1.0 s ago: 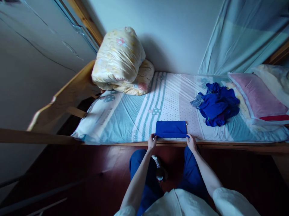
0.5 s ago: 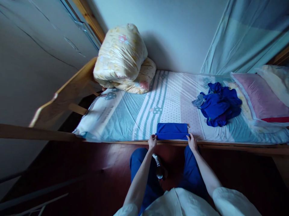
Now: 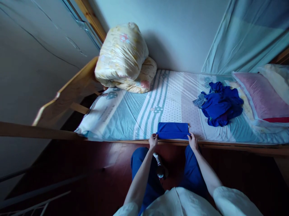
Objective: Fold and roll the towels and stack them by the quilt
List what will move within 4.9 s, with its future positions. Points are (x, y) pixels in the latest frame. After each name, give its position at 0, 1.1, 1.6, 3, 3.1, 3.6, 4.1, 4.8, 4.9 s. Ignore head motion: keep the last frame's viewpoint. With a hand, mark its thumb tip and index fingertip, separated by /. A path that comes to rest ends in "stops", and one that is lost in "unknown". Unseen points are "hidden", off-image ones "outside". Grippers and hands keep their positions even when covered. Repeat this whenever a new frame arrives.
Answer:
blue towel: (173, 131) (173, 129) (172, 131) (173, 132) (173, 131) (176, 129) (183, 127) (142, 110) (137, 106)
left hand: (156, 134)/(156, 134) (159, 137)/(165, 132) (156, 136)/(160, 132) (160, 132)/(157, 131) (159, 131)/(157, 131) (164, 126)/(162, 122) (179, 126)/(182, 121) (150, 121)/(143, 112) (146, 114)/(139, 108)
right hand: (188, 134)/(188, 133) (188, 138)/(184, 132) (187, 137)/(186, 133) (190, 139)/(189, 135) (191, 141)/(190, 136) (204, 146)/(202, 140) (181, 132)/(190, 120) (133, 106)/(139, 105) (127, 100)/(133, 99)

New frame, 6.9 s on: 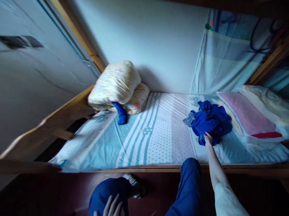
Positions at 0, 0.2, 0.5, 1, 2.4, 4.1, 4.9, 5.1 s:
blue towel: (209, 125) (208, 125) (213, 134) (172, 191) outside outside (136, 182) (135, 189)
right hand: (202, 132)/(203, 132) (202, 132)/(203, 133) (194, 142)/(193, 140) outside outside (228, 209)/(229, 211) (230, 167)/(227, 166) (229, 169)/(229, 169)

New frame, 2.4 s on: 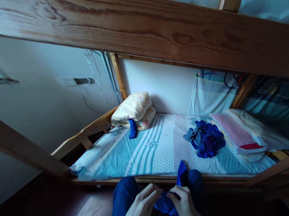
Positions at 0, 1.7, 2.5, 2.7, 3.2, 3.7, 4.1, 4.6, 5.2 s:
blue towel: (171, 198) (155, 191) (160, 157) (160, 161) (155, 165) (150, 136) (152, 144) (156, 157) (156, 156)
left hand: (159, 194)/(168, 194) (78, 172)/(89, 169) (101, 155)/(104, 157) (99, 156)/(102, 157) (102, 150)/(103, 152) (105, 132)/(108, 133) (117, 153)/(119, 155) (113, 172)/(117, 172) (144, 160)/(144, 155)
right hand: (166, 196)/(165, 196) (216, 182)/(218, 186) (215, 154)/(214, 155) (214, 155)/(215, 157) (202, 152)/(204, 153) (192, 131)/(190, 131) (187, 148)/(185, 149) unknown

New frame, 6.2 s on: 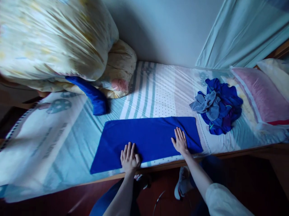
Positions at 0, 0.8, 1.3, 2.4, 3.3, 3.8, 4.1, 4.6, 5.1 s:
blue towel: (150, 141) (144, 140) (147, 137) (129, 138) stops
left hand: (136, 153)/(133, 142) (136, 153)/(134, 142) (137, 153)/(133, 142) (136, 151)/(133, 141) (112, 143)/(111, 135) (150, 136)/(152, 129) (110, 130)/(106, 122) (140, 145)/(139, 135) (141, 145)/(140, 135)
right hand: (172, 137)/(174, 128) (196, 124)/(199, 120) (192, 119)/(192, 115) (152, 143)/(153, 134) (152, 144)/(152, 134) (151, 144)/(153, 134) (152, 144)/(153, 133) (152, 144)/(153, 133) (156, 143)/(153, 135)

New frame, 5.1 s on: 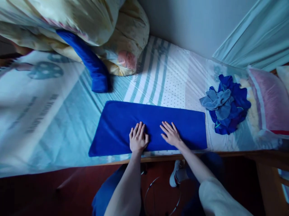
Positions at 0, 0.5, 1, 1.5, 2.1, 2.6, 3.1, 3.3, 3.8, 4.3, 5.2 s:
blue towel: (154, 128) (154, 128) (154, 128) (157, 126) (153, 128) (155, 205) hidden hidden hidden hidden hidden
left hand: (146, 134)/(145, 123) (146, 134)/(145, 123) (146, 133)/(145, 123) (147, 132)/(146, 123) (164, 148)/(164, 152) (161, 152)/(162, 155) outside/(148, 181) unknown
right hand: (162, 134)/(159, 125) (196, 114)/(197, 109) (164, 109)/(165, 106) (163, 112)/(166, 107) (163, 111)/(166, 106) (165, 110)/(167, 108) (235, 127)/(230, 116) outside unknown

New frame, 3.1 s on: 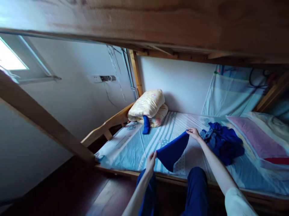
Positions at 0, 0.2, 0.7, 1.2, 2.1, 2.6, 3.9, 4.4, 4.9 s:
blue towel: (173, 151) (182, 157) (186, 165) (184, 189) (171, 140) (170, 147) (171, 147) (168, 139) (168, 137)
left hand: (157, 151)/(158, 153) (159, 134)/(158, 136) (160, 127)/(158, 124) (158, 144)/(158, 143) (157, 152)/(159, 151) (157, 165)/(157, 165) (159, 163)/(159, 164) (161, 146)/(161, 147) (162, 141)/(162, 141)
right hand: (184, 131)/(187, 130) (194, 125)/(195, 124) (200, 131)/(201, 128) (201, 151)/(201, 148) (185, 151)/(185, 152) (185, 166)/(185, 166) (184, 164)/(183, 164) (180, 147)/(180, 147) (182, 143)/(181, 143)

